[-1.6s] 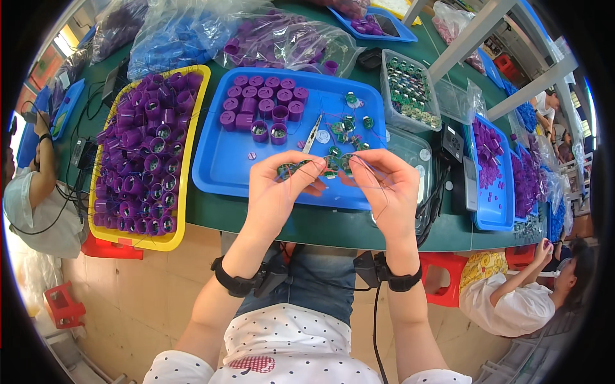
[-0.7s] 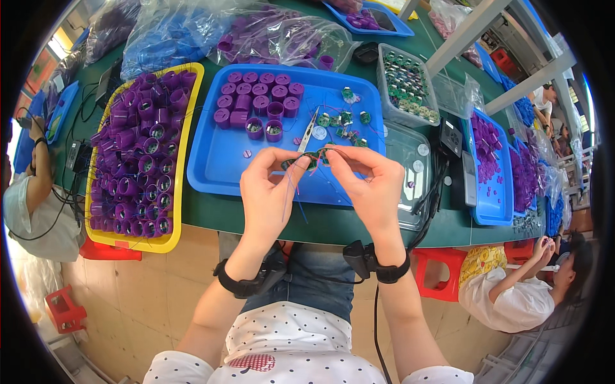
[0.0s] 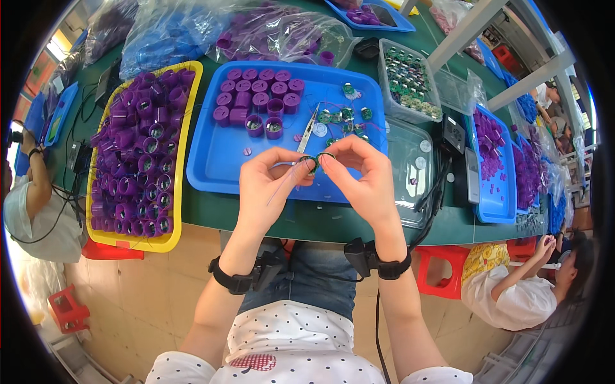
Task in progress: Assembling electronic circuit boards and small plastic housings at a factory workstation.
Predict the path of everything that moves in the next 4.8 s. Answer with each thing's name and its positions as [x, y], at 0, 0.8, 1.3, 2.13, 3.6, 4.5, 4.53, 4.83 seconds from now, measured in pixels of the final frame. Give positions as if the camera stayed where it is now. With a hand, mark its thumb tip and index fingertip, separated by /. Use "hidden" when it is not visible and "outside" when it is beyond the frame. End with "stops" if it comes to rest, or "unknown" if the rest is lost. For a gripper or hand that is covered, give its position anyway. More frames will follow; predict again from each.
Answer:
large clear bag of white plastic parts: [183, 8] [183, 8] [183, 8] [183, 8] [183, 8] outside stops
small round green circuit board with wires: [308, 164] [316, 175] [316, 172] hidden hidden hidden hidden hidden
small round green circuit board with wires: [325, 159] [336, 176] [330, 170] hidden hidden hidden hidden hidden
left hand: [306, 163]/[306, 161] [315, 176]/[312, 173] [311, 176]/[308, 174] [315, 151]/[304, 119] outside outside stops
right hand: [328, 161]/[326, 151] [333, 178]/[341, 169] [332, 171]/[339, 164] [424, 183]/[430, 160] unknown

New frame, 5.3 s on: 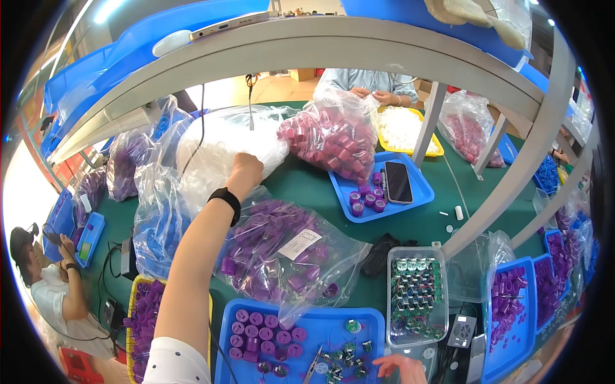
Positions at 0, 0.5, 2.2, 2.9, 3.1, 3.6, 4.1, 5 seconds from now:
large clear bag of white plastic parts: [227, 152] [232, 164] [207, 184] [204, 182] [204, 185] [219, 174] [224, 171] [216, 215]
left hand: [259, 176]/[250, 173] [248, 200]/[240, 192] outside outside/[171, 379] outside/[177, 380] [186, 368]/[198, 360] [228, 344]/[239, 336] [219, 359]/[227, 353]
right hand: [403, 360]/[380, 362] [384, 368]/[380, 361] [275, 175]/[290, 151] [241, 179]/[257, 187] [238, 196]/[249, 192] [243, 205]/[263, 174] [242, 195]/[256, 163] [233, 247]/[244, 210]

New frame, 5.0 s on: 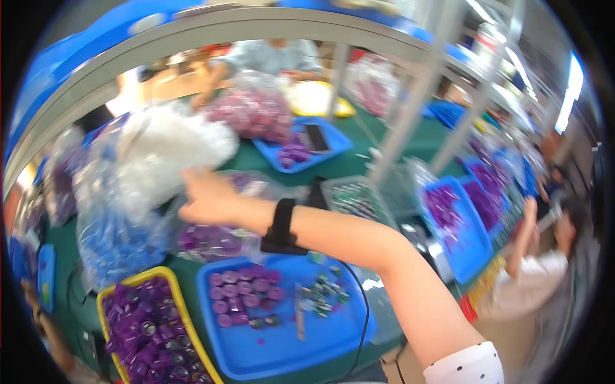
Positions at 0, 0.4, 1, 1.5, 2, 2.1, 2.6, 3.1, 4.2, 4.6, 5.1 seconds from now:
left hand: [208, 352]/[211, 343] [258, 347]/[263, 340] [254, 355]/[255, 345] outside outside outside outside/[291, 383] [294, 371]/[293, 375] outside/[305, 370] [299, 382]/[304, 368] outside/[307, 374]
right hand: [190, 208]/[193, 173] [365, 373]/[353, 353] [450, 337]/[439, 327] [417, 280]/[430, 265] [424, 271]/[441, 256] [425, 271]/[441, 256] [424, 273]/[440, 258] [425, 275]/[441, 258] [414, 272]/[437, 255] [415, 272]/[437, 255] [424, 267]/[442, 251]

